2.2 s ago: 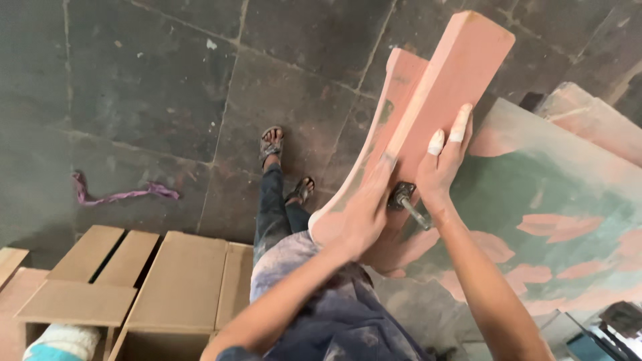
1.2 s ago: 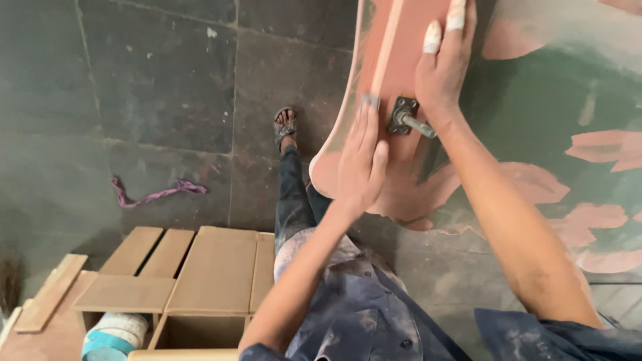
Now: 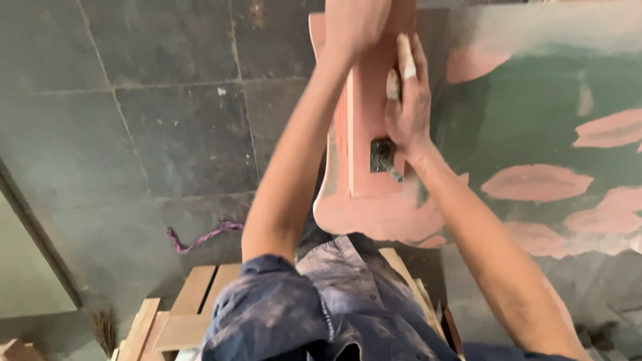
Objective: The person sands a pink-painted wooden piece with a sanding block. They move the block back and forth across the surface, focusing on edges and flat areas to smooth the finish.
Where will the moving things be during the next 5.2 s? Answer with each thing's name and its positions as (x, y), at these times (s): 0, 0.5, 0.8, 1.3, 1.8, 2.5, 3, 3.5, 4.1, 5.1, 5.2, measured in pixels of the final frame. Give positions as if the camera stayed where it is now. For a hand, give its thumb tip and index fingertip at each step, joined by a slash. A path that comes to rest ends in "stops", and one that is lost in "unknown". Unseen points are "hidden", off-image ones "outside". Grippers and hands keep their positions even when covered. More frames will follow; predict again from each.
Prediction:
small grey sanding block: hidden (354, 131) (352, 133) (375, 207) (394, 151) outside (387, 111) (372, 189) (322, 153) (332, 168) (324, 104)

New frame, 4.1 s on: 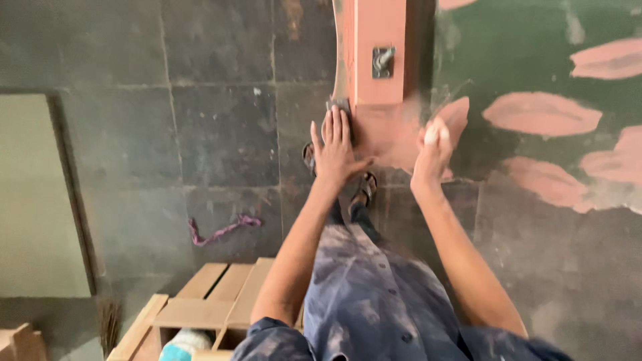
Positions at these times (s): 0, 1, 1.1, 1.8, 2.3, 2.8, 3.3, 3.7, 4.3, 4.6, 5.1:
small grey sanding block: (338, 108) (346, 121) (342, 61) (342, 20) outside (343, 28) (345, 0) (346, 15) (346, 24) (347, 28) (344, 124)
left hand: (371, 163)/(340, 121) (371, 138)/(351, 109) (367, 88)/(351, 60) (366, 29)/(353, 13) (370, 27)/(353, 1) (374, 33)/(347, 10) (371, 25)/outside (367, 34)/(353, 6) (370, 11)/outside (372, 64)/(351, 37) (370, 174)/(347, 131)
right hand: (432, 126)/(431, 117) (399, 53)/(418, 27) (399, 53)/(418, 28) (399, 54)/(418, 30) (399, 54)/(418, 30) (401, 54)/(419, 30) (399, 55)/(418, 31) (400, 54)/(418, 30) (400, 55)/(418, 31) (400, 54)/(419, 30) (398, 34)/(414, 15)

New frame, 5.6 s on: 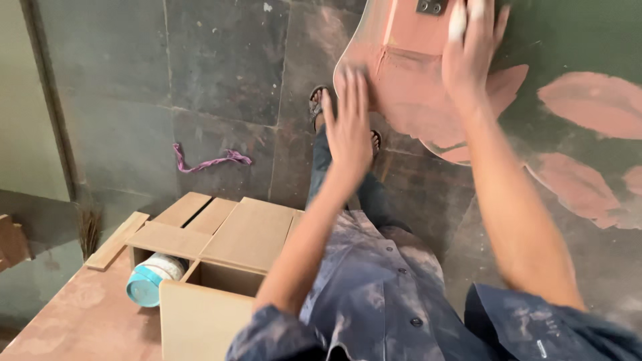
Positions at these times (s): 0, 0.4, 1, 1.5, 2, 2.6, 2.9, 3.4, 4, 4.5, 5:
small grey sanding block: (354, 74) (355, 93) (346, 77) (363, 85) (396, 66) (383, 59) (360, 59) (428, 74) (404, 67) (401, 68) (341, 74)
left hand: (356, 117)/(357, 70) (356, 117)/(352, 73) (360, 119)/(348, 78) (402, 118)/(369, 74) (415, 112)/(387, 65) (423, 100)/(393, 63) (407, 101)/(386, 66) (430, 107)/(412, 71) (428, 112)/(411, 78) (420, 101)/(399, 69) (402, 108)/(374, 75)
right hand: (456, 27)/outside (446, 85)/(468, 54) (446, 81)/(468, 51) (446, 84)/(470, 54) (446, 85)/(468, 56) (473, 90)/(504, 67) (473, 90)/(505, 69) (470, 93)/(502, 71) stops

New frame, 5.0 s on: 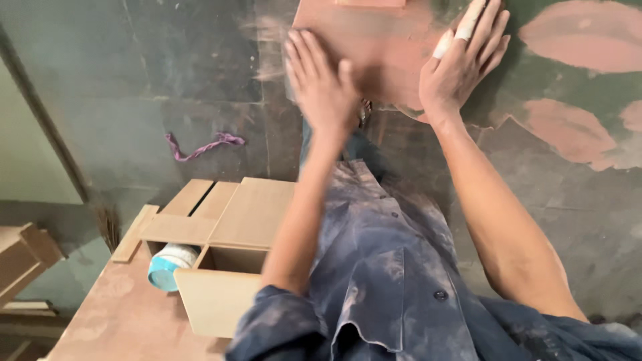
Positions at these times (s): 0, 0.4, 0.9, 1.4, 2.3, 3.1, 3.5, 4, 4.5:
small grey sanding block: (300, 38) (362, 55) (294, 47) (320, 61) (286, 25) (332, 31) (192, 28) (151, 124) outside
left hand: (373, 66)/(337, 33) (379, 88)/(356, 52) (349, 85)/(325, 56) (348, 69)/(312, 44) (355, 58)/(325, 31) (374, 79)/(336, 31) (212, 64)/(196, 27) (166, 127)/(156, 116) outside
right hand: (451, 34)/(481, 0) (451, 33)/(477, 1) (451, 41)/(466, 17) (458, 37)/(475, 12) (467, 33)/(484, 11) (453, 26)/(469, 9) (436, 44)/(473, 12) (289, 60)/(304, 26) (263, 11)/outside

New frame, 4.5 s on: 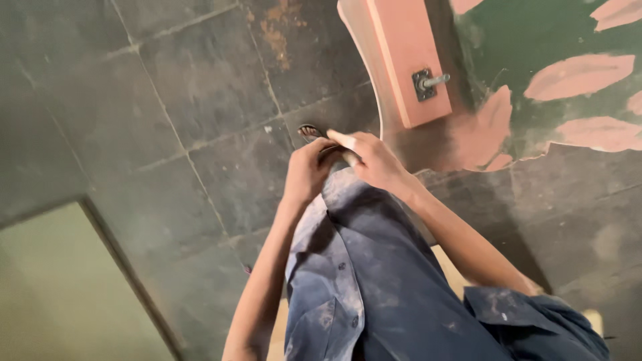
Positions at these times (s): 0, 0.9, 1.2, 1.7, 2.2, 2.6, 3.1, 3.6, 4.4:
small grey sanding block: (333, 149) (401, 76) (383, 71) (348, 54) (386, 74) (391, 54) (367, 41) (396, 87) (412, 103)
left hand: (332, 150)/(328, 146) (335, 24)/(342, 1) (335, 28)/(362, 11) outside outside (324, 8)/(337, 3) (341, 7)/(348, 38) outside/(349, 29) outside/(346, 2)
right hand: (347, 153)/(336, 126) (365, 79)/(404, 67) (349, 58)/(387, 45) (332, 46)/(366, 49) (362, 60)/(380, 71) (365, 26)/(397, 30) (349, 14)/(380, 15) (370, 58)/(395, 64) (380, 67)/(407, 83)

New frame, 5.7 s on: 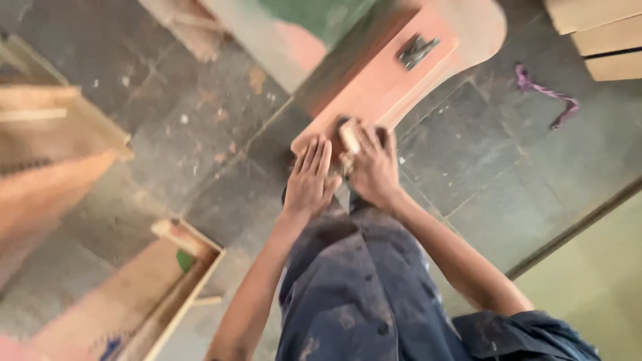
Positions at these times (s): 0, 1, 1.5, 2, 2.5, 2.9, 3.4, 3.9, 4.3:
small grey sanding block: (359, 133) (400, 112) (330, 141) (325, 161) (333, 173) (361, 157) (385, 123) (409, 94) (392, 81)
left hand: (339, 177)/(326, 142) (306, 186)/(317, 153) (279, 176)/(290, 149) (297, 174)/(307, 143) (317, 187)/(327, 151) (307, 210)/(320, 172) (321, 202)/(332, 171) (318, 198)/(333, 169) (343, 185)/(353, 152)
right hand: (350, 149)/(352, 116) (369, 124)/(396, 112) (294, 178)/(326, 152) (291, 172)/(316, 151) (310, 176)/(339, 162) (335, 158)/(364, 148) (360, 121)/(395, 113) (373, 96)/(407, 90) (388, 117)/(386, 83)

